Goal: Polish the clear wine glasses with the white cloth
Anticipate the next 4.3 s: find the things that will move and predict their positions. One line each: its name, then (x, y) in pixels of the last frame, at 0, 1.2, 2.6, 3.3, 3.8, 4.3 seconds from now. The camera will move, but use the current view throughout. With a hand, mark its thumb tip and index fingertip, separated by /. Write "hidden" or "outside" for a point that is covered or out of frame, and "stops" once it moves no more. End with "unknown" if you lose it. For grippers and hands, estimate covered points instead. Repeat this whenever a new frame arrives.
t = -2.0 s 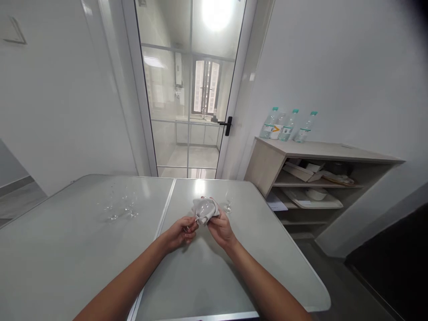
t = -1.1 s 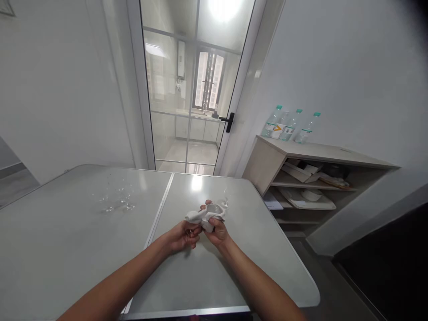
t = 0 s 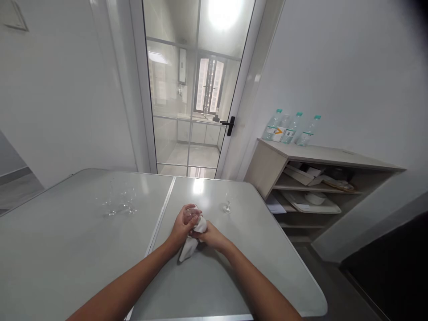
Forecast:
white cloth: (193, 238) (199, 236) (205, 222) (206, 228) (193, 236) (200, 229)
clear wine glass: (192, 218) (192, 215) (193, 217) (198, 213) (193, 211) (206, 204)
left hand: (197, 217)/(194, 207) (194, 213)/(194, 209) (198, 226)/(192, 208) (197, 220)/(193, 203) (197, 215)/(191, 201) (195, 213)/(188, 198)
right hand: (190, 232)/(189, 226) (193, 228)/(193, 230) (206, 212)/(203, 213) (205, 220)/(206, 216) (198, 246)/(193, 235) (204, 240)/(201, 218)

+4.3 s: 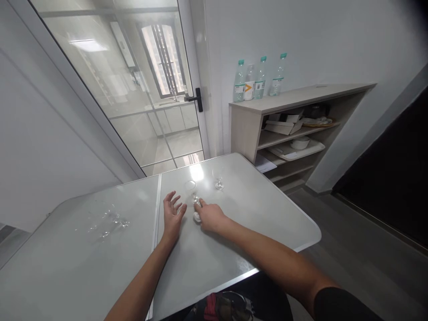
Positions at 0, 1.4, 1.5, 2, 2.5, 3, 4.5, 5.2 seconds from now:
white cloth: (197, 216) (207, 205) (206, 205) (195, 219) (195, 229) (206, 232) (192, 206) (188, 219)
clear wine glass: (193, 192) (206, 181) stops
clear wine glass: (122, 218) (122, 218) (122, 218) (124, 213) (126, 209) (161, 203) (167, 207) (166, 207)
left hand: (185, 204)/(173, 194) (185, 204)/(181, 198) (182, 203)/(178, 198) (128, 208)/(122, 199) (131, 208)/(126, 198) (169, 206)/(157, 198) (178, 209)/(170, 195) (175, 207)/(168, 195)
right hand: (204, 224)/(196, 205) (213, 209)/(208, 193) (211, 209)/(206, 197) (204, 221)/(190, 215) (195, 225)/(184, 222) (203, 225)/(183, 223) (205, 207)/(192, 188) (186, 226)/(185, 196)

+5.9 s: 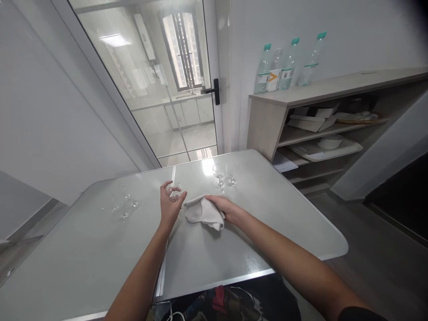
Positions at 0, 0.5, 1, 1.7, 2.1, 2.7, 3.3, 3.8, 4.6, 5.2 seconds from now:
white cloth: (205, 213) (208, 198) (209, 193) (201, 203) (207, 193) (210, 193) (205, 199) (205, 201) (206, 197) (203, 201)
clear wine glass: (175, 193) (182, 194) (202, 201) (195, 213) (203, 198) (203, 197) (200, 200) (200, 203) (201, 198) (198, 202)
left hand: (185, 192)/(173, 183) (186, 195)/(177, 182) (201, 210)/(202, 195) (197, 200)/(202, 197) (205, 205)/(203, 197) (198, 200)/(196, 197) (188, 199)/(187, 202) (185, 198)/(188, 202) (186, 197)/(186, 201) (185, 197)/(184, 200)
right hand: (205, 196)/(206, 202) (213, 188)/(212, 187) (200, 207)/(199, 185) (204, 204)/(198, 193) (207, 193)/(206, 183) (209, 191)/(211, 183) (206, 192)/(206, 187) (204, 195)/(205, 190) (202, 202)/(201, 190) (200, 210)/(196, 197)

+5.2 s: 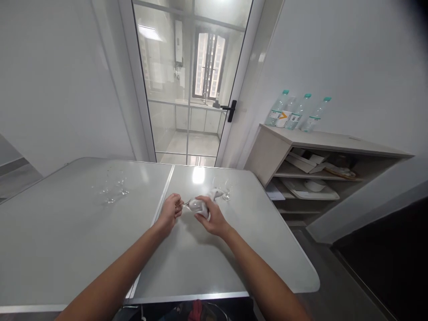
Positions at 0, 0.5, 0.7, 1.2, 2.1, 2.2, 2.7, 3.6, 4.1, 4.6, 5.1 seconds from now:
white cloth: (202, 207) (207, 205) (208, 201) (213, 202) (227, 190) (220, 191) (222, 188) (203, 209) (200, 216) (207, 221) (204, 199)
clear wine glass: (195, 206) (202, 206) (203, 202) (207, 207) (209, 201) (204, 200) (207, 210) (204, 217) (203, 218) (205, 211) (203, 203)
left hand: (183, 199)/(181, 201) (197, 206)/(196, 204) (199, 209)/(197, 203) (206, 216)/(203, 217) (204, 213)/(202, 215) (201, 212)/(198, 210) (198, 216)/(198, 210) (195, 216)/(192, 215) (196, 222)/(193, 226) (196, 213)/(194, 211) (197, 209)/(185, 217)
right hand: (197, 214)/(196, 201) (207, 198)/(208, 197) (208, 198)/(209, 194) (212, 196)/(210, 197) (226, 192)/(231, 183) (221, 193)/(222, 185) (221, 195)/(224, 180) (205, 212)/(197, 211) (212, 218)/(204, 224) (205, 212)/(202, 210) (208, 201)/(201, 193)

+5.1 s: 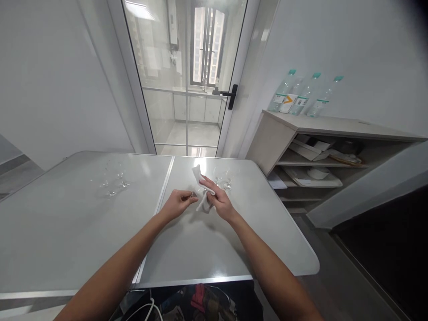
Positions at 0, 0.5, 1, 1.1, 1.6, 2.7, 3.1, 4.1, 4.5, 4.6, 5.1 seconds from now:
white cloth: (204, 189) (198, 177) (207, 195) (205, 203) (215, 189) (205, 198) (207, 205) (208, 198) (210, 195) (211, 194) (207, 193)
clear wine glass: (203, 193) (200, 193) (204, 197) (203, 204) (209, 193) (202, 193) (198, 186) (200, 185) (203, 193) (205, 191) (205, 195)
left hand: (197, 199)/(186, 207) (198, 195)/(192, 208) (199, 202)/(188, 213) (199, 205)/(187, 214) (200, 200)/(197, 208) (200, 199)/(199, 208) (194, 192)/(200, 202) (196, 189)/(194, 202) (207, 202)/(201, 213) (205, 199)/(200, 212) (205, 209)/(202, 213)
right hand: (208, 191)/(200, 183) (205, 199)/(195, 189) (208, 199)/(204, 181) (206, 205)/(197, 189) (221, 182)/(218, 173) (220, 179)/(210, 183) (211, 208)/(204, 184) (211, 199)/(214, 185) (222, 182)/(212, 186) (225, 183)/(211, 187) (213, 185)/(209, 186)

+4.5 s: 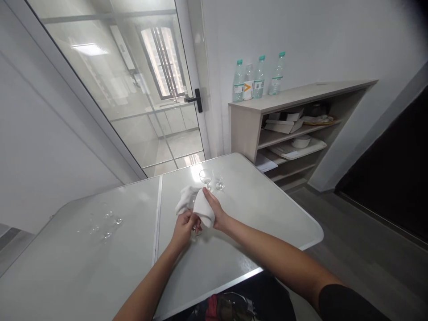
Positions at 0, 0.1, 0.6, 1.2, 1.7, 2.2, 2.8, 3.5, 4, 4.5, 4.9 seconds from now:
white cloth: (198, 204) (199, 203) (196, 203) (189, 210) (192, 218) (193, 224) (194, 231) (190, 212) (195, 216) (197, 217) (200, 211)
clear wine glass: (192, 204) (193, 203) (195, 205) (196, 203) (191, 206) (189, 218) (185, 220) (170, 212) (165, 212) (181, 222) (187, 225)
left hand: (198, 212)/(197, 224) (195, 210)/(196, 223) (201, 218)/(199, 224) (201, 215)/(197, 220) (176, 205)/(179, 200) (197, 216)/(193, 208) (189, 215)/(186, 210) (178, 207)/(172, 204) (168, 209)/(161, 208) (190, 218)/(183, 215) (193, 221)/(190, 220)
right hand: (205, 188)/(199, 195) (207, 188)/(197, 196) (198, 194)/(197, 195) (190, 212)/(191, 199) (186, 217)/(187, 208) unknown

